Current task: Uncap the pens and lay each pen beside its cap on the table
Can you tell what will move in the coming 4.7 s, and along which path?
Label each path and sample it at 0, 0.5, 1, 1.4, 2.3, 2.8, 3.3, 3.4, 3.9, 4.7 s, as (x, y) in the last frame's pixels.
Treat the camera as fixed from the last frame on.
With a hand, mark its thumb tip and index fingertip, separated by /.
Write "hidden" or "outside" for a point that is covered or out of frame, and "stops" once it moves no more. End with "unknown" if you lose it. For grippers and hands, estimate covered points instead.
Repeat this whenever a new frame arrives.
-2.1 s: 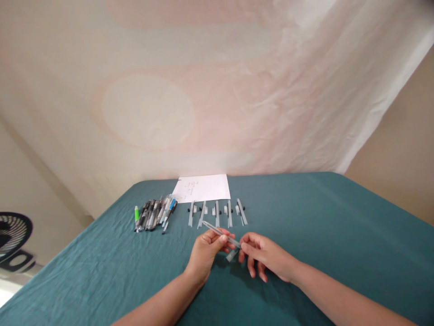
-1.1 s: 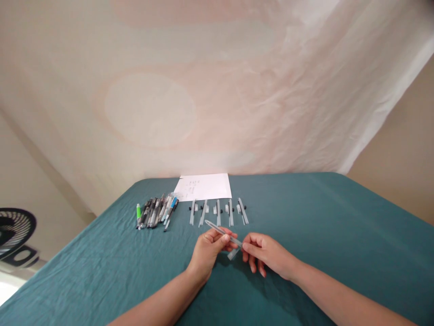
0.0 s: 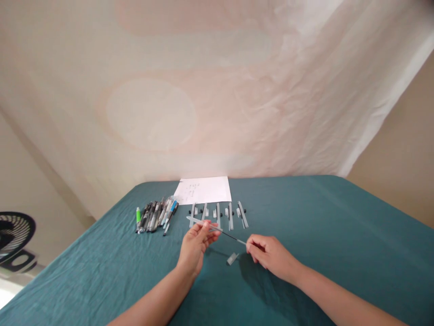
clear pen barrel: (204, 224) (205, 222) (247, 219) (255, 221) (254, 213) stops
thin ink refill: (232, 237) (262, 214) (262, 216) (262, 215) (262, 215) (262, 215) (261, 213) (261, 214) (256, 216) (256, 216)
translucent pen cap: (233, 259) (233, 259) (233, 259) (233, 259) hidden hidden (250, 211) stops
left hand: (208, 224)/(209, 224) (211, 225)/(210, 219) (253, 222)/(252, 209) (265, 211)/(260, 204) (245, 227)/(247, 220) (255, 213)/(251, 206) (251, 215)/(250, 208) (251, 214)/(250, 208) (252, 214)/(250, 208) (207, 197)/(208, 194)
right hand: (250, 247)/(251, 257) (270, 223)/(273, 230) (265, 225)/(270, 229) (274, 220)/(272, 222) (272, 210)/(266, 209) (268, 208)/(263, 207) (267, 208)/(263, 207) (265, 209)/(262, 208) (260, 210)/(257, 209) (265, 210)/(259, 206)

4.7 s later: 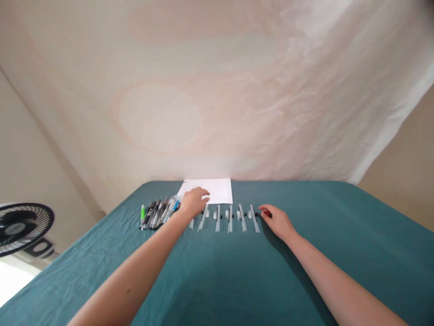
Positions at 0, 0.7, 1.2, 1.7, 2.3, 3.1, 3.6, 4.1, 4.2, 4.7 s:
clear pen with black grip: hidden (155, 210) (162, 202) (246, 241) (258, 266) (260, 260) (287, 224) (251, 260) (250, 259) (228, 244)
clear cap with black clip: hidden hidden (166, 190) hidden hidden (236, 256) (264, 213) stops
left hand: (207, 198)/(208, 196) (160, 211)/(158, 210) (172, 201)/(170, 203) (248, 250)/(244, 246) (237, 263)/(234, 274) (235, 259)/(238, 258) (232, 262)/(239, 256) (232, 246)/(236, 250) (232, 246)/(235, 249) (214, 227)/(218, 224)
right hand: (265, 214)/(259, 210) (264, 215)/(259, 214) (264, 213)/(259, 212) (236, 233)/(236, 235) (242, 269)/(244, 276) (246, 263)/(244, 262) (267, 214)/(270, 215) (240, 240)/(237, 246) (238, 242)/(238, 251) (236, 250)/(233, 262)

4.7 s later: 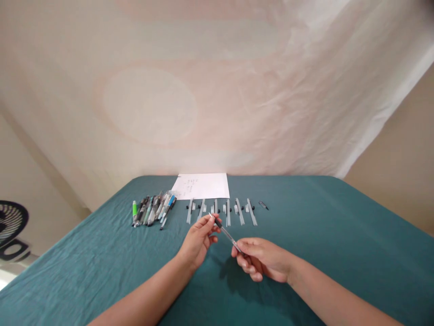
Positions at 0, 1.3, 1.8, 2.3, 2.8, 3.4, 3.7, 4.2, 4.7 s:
clear pen with black grip: (230, 237) (233, 244) (233, 246) (236, 245) (237, 245) (240, 250) (242, 259) (240, 257) (276, 210)
left hand: (215, 221)/(219, 218) (219, 224)/(223, 224) (219, 225)/(224, 224) (221, 226)/(224, 226) (221, 226)/(225, 226) (223, 226)/(226, 227) (197, 209)/(197, 210) (227, 229)/(227, 232) (232, 235)/(234, 237)
right hand: (239, 243)/(236, 255) (239, 251)/(238, 264) (237, 247)/(234, 259) (239, 241)/(235, 253) (239, 242)/(236, 252) (238, 244)/(236, 255) (239, 253)/(238, 264) (233, 252)/(236, 260) (275, 212)/(275, 214)

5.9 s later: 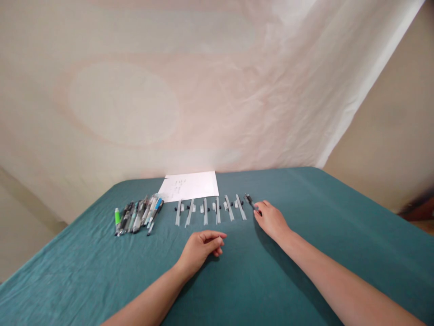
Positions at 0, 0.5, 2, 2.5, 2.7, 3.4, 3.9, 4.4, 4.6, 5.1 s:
gray and clear pen: hidden hidden hidden hidden hidden (166, 206) (222, 240) (221, 234) (221, 234) (219, 229)
left hand: (223, 239)/(227, 238) (224, 241)/(227, 239) (229, 258)/(230, 257) (118, 213)/(120, 212) (135, 215)/(133, 217) (168, 208)/(173, 210) (215, 244)/(215, 241) (209, 239)/(211, 234) (208, 239)/(213, 234) (202, 233)/(209, 227)
right hand: (257, 211)/(255, 208) (244, 221)/(238, 214) (263, 206)/(259, 205) (265, 208)/(261, 208) (265, 209)/(261, 208) (265, 202)/(260, 200) (231, 246)/(232, 248) (234, 232)/(240, 246) (234, 232)/(240, 246) (237, 227)/(243, 243)

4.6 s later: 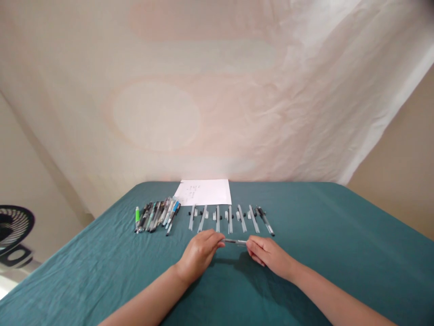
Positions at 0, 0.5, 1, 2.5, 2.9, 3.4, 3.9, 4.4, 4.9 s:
gray and clear pen: (235, 242) (233, 237) (235, 239) (233, 250) (234, 250) (237, 251) stops
left hand: (222, 245)/(228, 241) (217, 238)/(224, 233) (214, 239)/(221, 237) (219, 230)/(222, 229) (220, 232)/(222, 230) stops
right hand: (249, 242)/(255, 258) (253, 237)/(258, 254) (253, 239)/(259, 255) (238, 254)/(232, 266) (235, 256)/(239, 271) (240, 249)/(240, 257) (241, 248)/(240, 261) (241, 251)/(241, 258) (242, 245)/(238, 258)

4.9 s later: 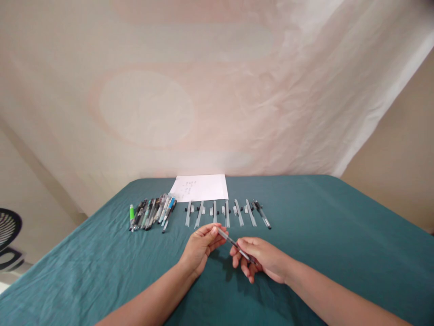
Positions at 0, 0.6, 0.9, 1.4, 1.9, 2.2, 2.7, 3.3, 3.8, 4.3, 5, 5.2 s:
gray and clear pen: (235, 244) (235, 245) (236, 247) (246, 241) (243, 246) (242, 250) hidden hidden (279, 213) (281, 217) stops
translucent pen grip section: (223, 234) (223, 234) (223, 234) (205, 223) (215, 231) hidden hidden hidden hidden hidden hidden hidden
black ink refill: hidden hidden hidden (233, 234) (231, 237) (230, 241) (234, 251) (275, 215) (279, 214) (283, 212) (284, 203) (282, 205)
left hand: (218, 229)/(221, 227) (218, 229)/(221, 227) (217, 229)/(220, 227) (202, 220)/(203, 219) (221, 231)/(224, 231) (219, 229)/(219, 235) (220, 229)/(218, 236) (214, 224)/(214, 231) (218, 228)/(218, 236) stops
right hand: (238, 241)/(234, 253) (238, 242)/(236, 252) (237, 247)/(235, 252) (238, 240)/(239, 246) (236, 243)/(236, 252) (234, 246)/(235, 256) (236, 244)/(239, 253) (273, 211)/(277, 219) (285, 211)/(283, 205) (286, 208)/(282, 208) (289, 209)/(289, 210) (290, 205)/(289, 204)

